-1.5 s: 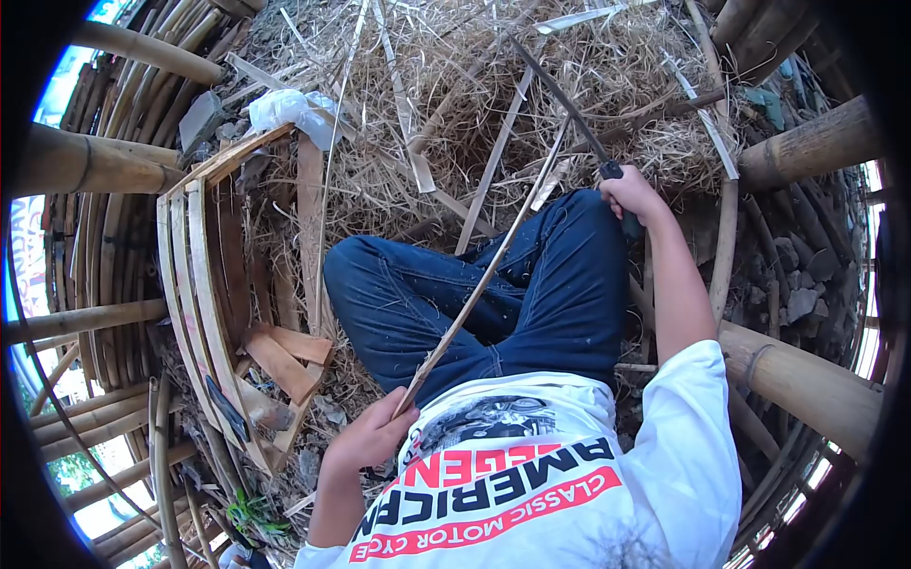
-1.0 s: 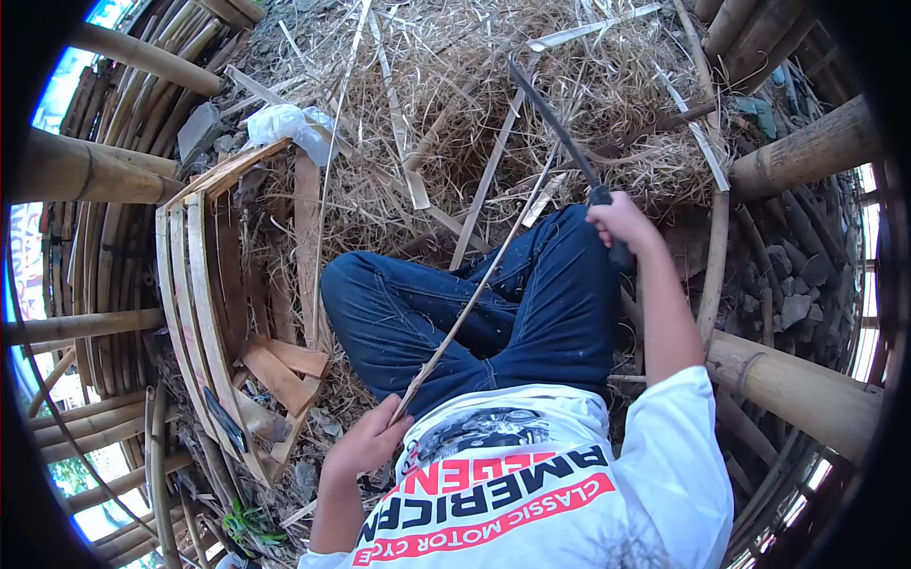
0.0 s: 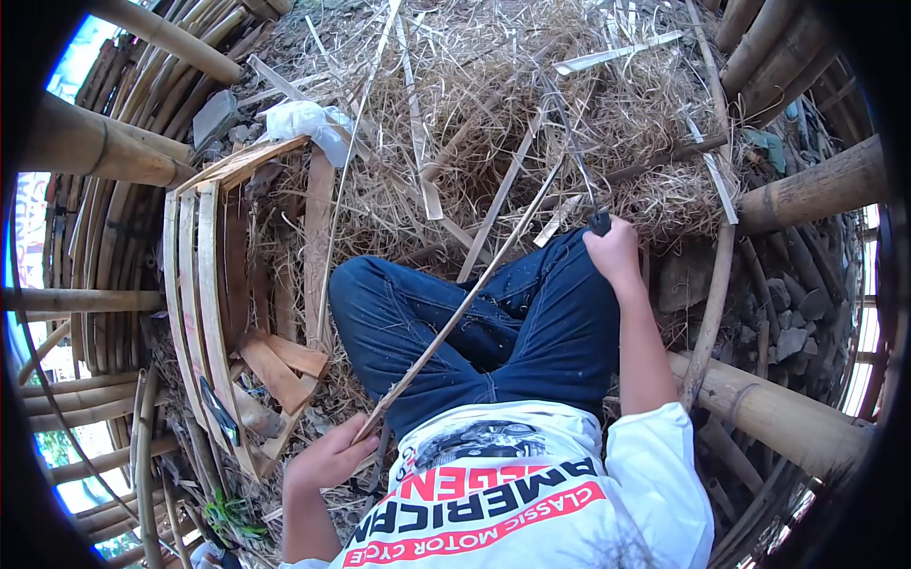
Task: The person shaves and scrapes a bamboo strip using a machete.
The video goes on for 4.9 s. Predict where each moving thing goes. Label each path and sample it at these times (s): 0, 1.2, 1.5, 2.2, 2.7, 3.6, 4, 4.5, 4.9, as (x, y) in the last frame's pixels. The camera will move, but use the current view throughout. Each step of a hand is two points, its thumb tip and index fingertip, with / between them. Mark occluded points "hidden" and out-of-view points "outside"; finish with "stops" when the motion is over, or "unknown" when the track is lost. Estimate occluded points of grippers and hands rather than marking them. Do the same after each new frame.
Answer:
machete with black handle: (581, 164) (386, 365) (384, 361) (419, 355) (453, 330) (562, 228) (515, 267) (434, 353) (477, 284)
long pale bamboo strip: (468, 300) (477, 293) (471, 296) (479, 298) (474, 298) (479, 289) (481, 277) (484, 283) (479, 289)
left hand: (375, 443)/(369, 441) (391, 420)/(371, 412) (391, 419)/(370, 414) (398, 423)/(378, 423) (386, 425)/(367, 422) (373, 441)/(353, 435) (372, 426)/(355, 420) (394, 416)/(374, 417) (389, 423)/(368, 421)
right hand: (592, 232)/(596, 230) (468, 407)/(477, 393) (469, 405)/(475, 393) (497, 392)/(500, 385) (522, 379)/(532, 370) (611, 286)/(620, 275) (568, 319)/(580, 307) (511, 371)/(517, 364) (544, 335)/(551, 325)

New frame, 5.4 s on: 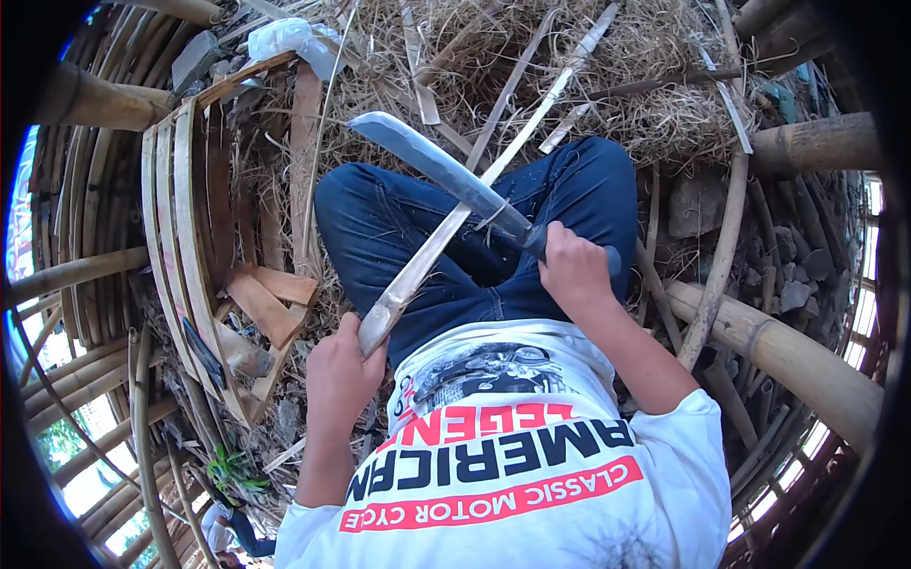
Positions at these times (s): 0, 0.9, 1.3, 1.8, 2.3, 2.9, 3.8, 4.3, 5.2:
machete with black handle: (484, 201) (491, 180) (449, 229) (445, 235) (438, 259) (513, 170) (516, 148) (524, 132) (532, 130)
left hand: (382, 339)/(361, 336) (388, 337)/(363, 339) (393, 337)/(369, 336) (389, 332)/(365, 333) (397, 335)/(373, 335) (398, 345)/(375, 341) (377, 348)/(355, 341) (366, 351)/(347, 346) (350, 364)/(335, 353)
right hand: (543, 255)/(556, 242) (558, 256)/(573, 239) (544, 290)/(548, 282) (533, 294)/(537, 282) (519, 302)/(530, 287) (582, 230)/(587, 227) (580, 218)/(583, 210) (588, 191)/(591, 186) (593, 178)/(595, 170)

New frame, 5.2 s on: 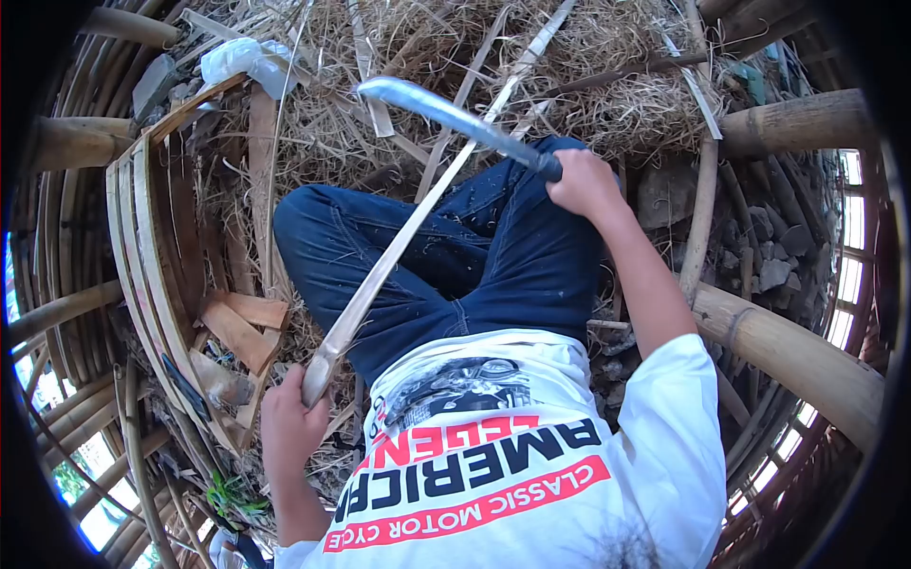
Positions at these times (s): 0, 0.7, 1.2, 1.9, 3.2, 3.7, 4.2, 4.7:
machete with black handle: (487, 135) (472, 146) (493, 122) (484, 134) (375, 259) (440, 173) (452, 151) (454, 166)
long pale bamboo strip: (434, 195) (427, 194) (423, 195) (420, 198) (450, 156) (435, 157) (454, 150) (468, 142)
left hand: (322, 392)/(305, 383) (312, 387)/(295, 383) (314, 391)/(297, 390) (295, 399)/(283, 391) (361, 360)/(325, 358) (339, 360)/(311, 352) (348, 356)/(327, 356) (352, 348)/(335, 349)
right hand: (554, 180)/(556, 171) (544, 195)/(546, 184) (556, 171)/(559, 165) (551, 179)/(556, 169) (455, 315)/(449, 284) (493, 234)/(490, 221) (498, 215)/(499, 208) (491, 230)/(500, 214)

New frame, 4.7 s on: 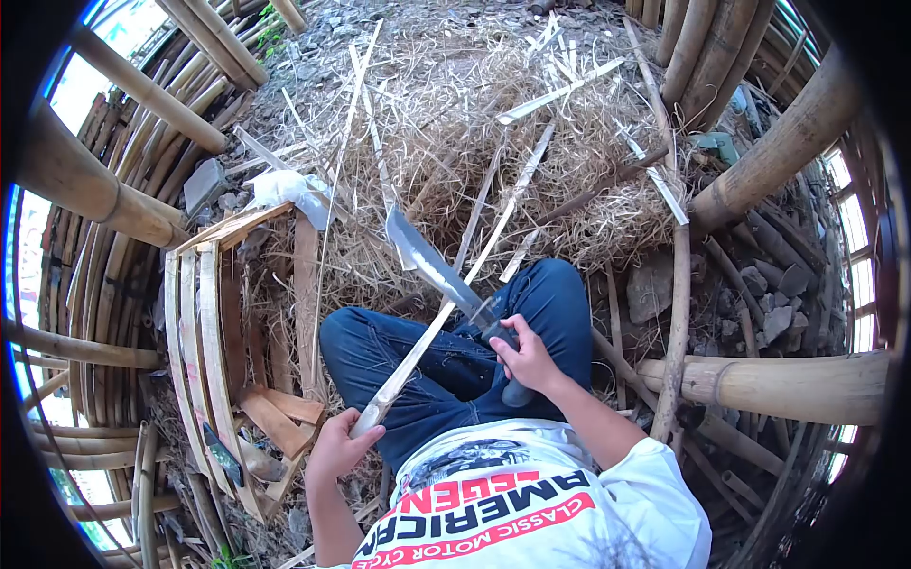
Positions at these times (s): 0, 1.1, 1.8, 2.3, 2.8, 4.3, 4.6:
machete with black handle: (461, 294) (441, 311) (457, 306) (491, 278) (478, 291) (468, 294) (463, 298)
long pale bamboo strip: (470, 276) (461, 282) (462, 278) (458, 279) (460, 279) (453, 283) (453, 285)
left hand: (383, 429)/(369, 431) (376, 430)/(369, 425) (372, 427)/(366, 421) (360, 426)/(355, 419) (366, 424)/(358, 417) (373, 417)/(367, 409) (378, 416)/(371, 408)
right hand: (491, 341)/(498, 329) (480, 341)/(481, 335) (497, 335)/(498, 328) (516, 313)/(519, 311) (516, 331)/(518, 320) (509, 334)/(511, 330) (507, 338)/(510, 332)

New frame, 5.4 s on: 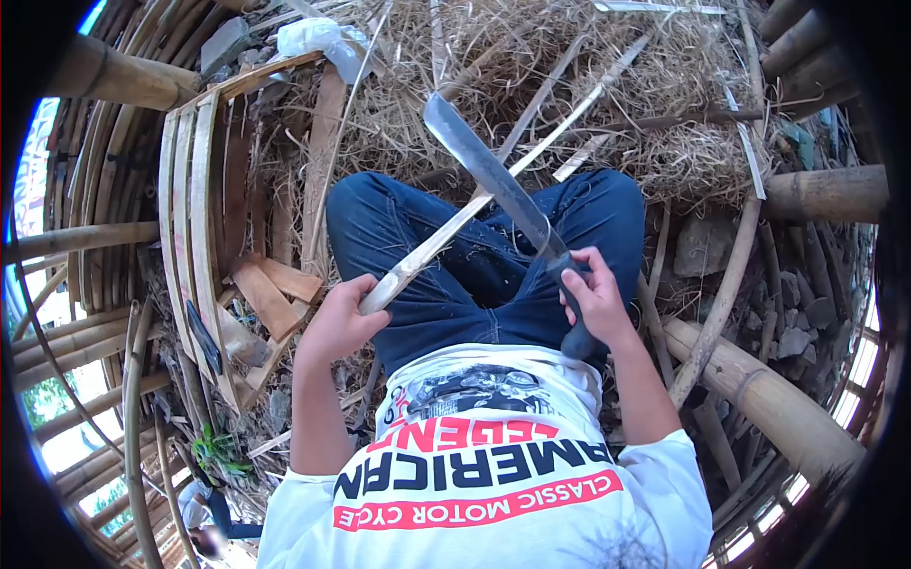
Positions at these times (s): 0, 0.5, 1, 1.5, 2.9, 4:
machete with black handle: (522, 209) (520, 219) (529, 209) (522, 214) (509, 224) (575, 179)
long pale bamboo strip: (510, 174) (513, 171) (507, 172) (499, 177) (494, 187) (483, 175)
left hand: (384, 315)/(381, 303) (386, 311)/(381, 300) (386, 308)/(381, 296) (389, 306)/(382, 294) (398, 306)/(391, 295) (397, 299)/(370, 292)
right hand: (563, 270)/(567, 264) (562, 282)/(567, 274) (561, 278)/(563, 271) (555, 285)/(557, 275) (546, 290)/(550, 280) (587, 229)/(591, 230)

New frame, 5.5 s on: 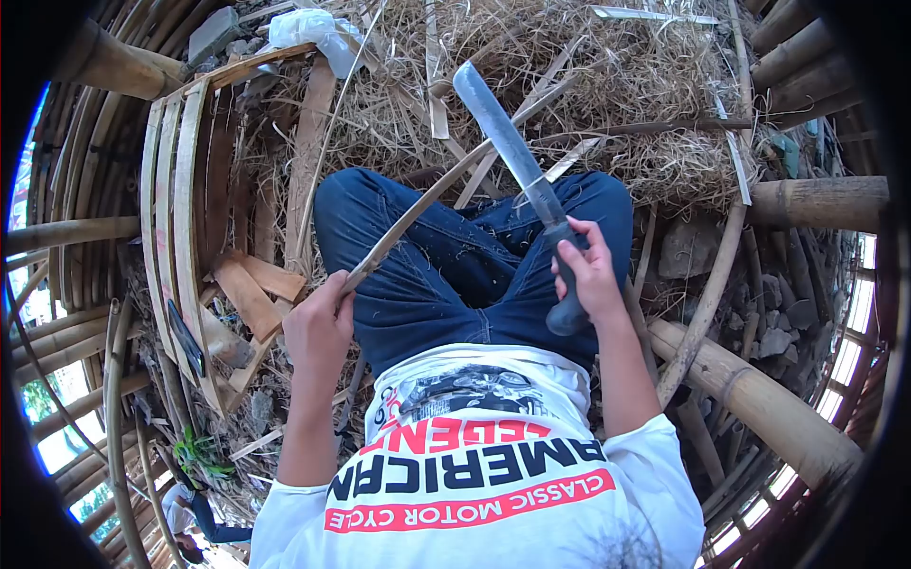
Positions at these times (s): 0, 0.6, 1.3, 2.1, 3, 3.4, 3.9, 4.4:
machete with black handle: (531, 179) (543, 177) (532, 188) (531, 177) (516, 180) (505, 192) (507, 188) (525, 179)
right hand: (560, 242)/(562, 222) (565, 235)/(569, 220) (558, 248)/(561, 232) (553, 237)/(557, 223) (543, 239)/(549, 223) (521, 251)/(527, 234) (535, 243)/(536, 231) (544, 229)/(541, 227)

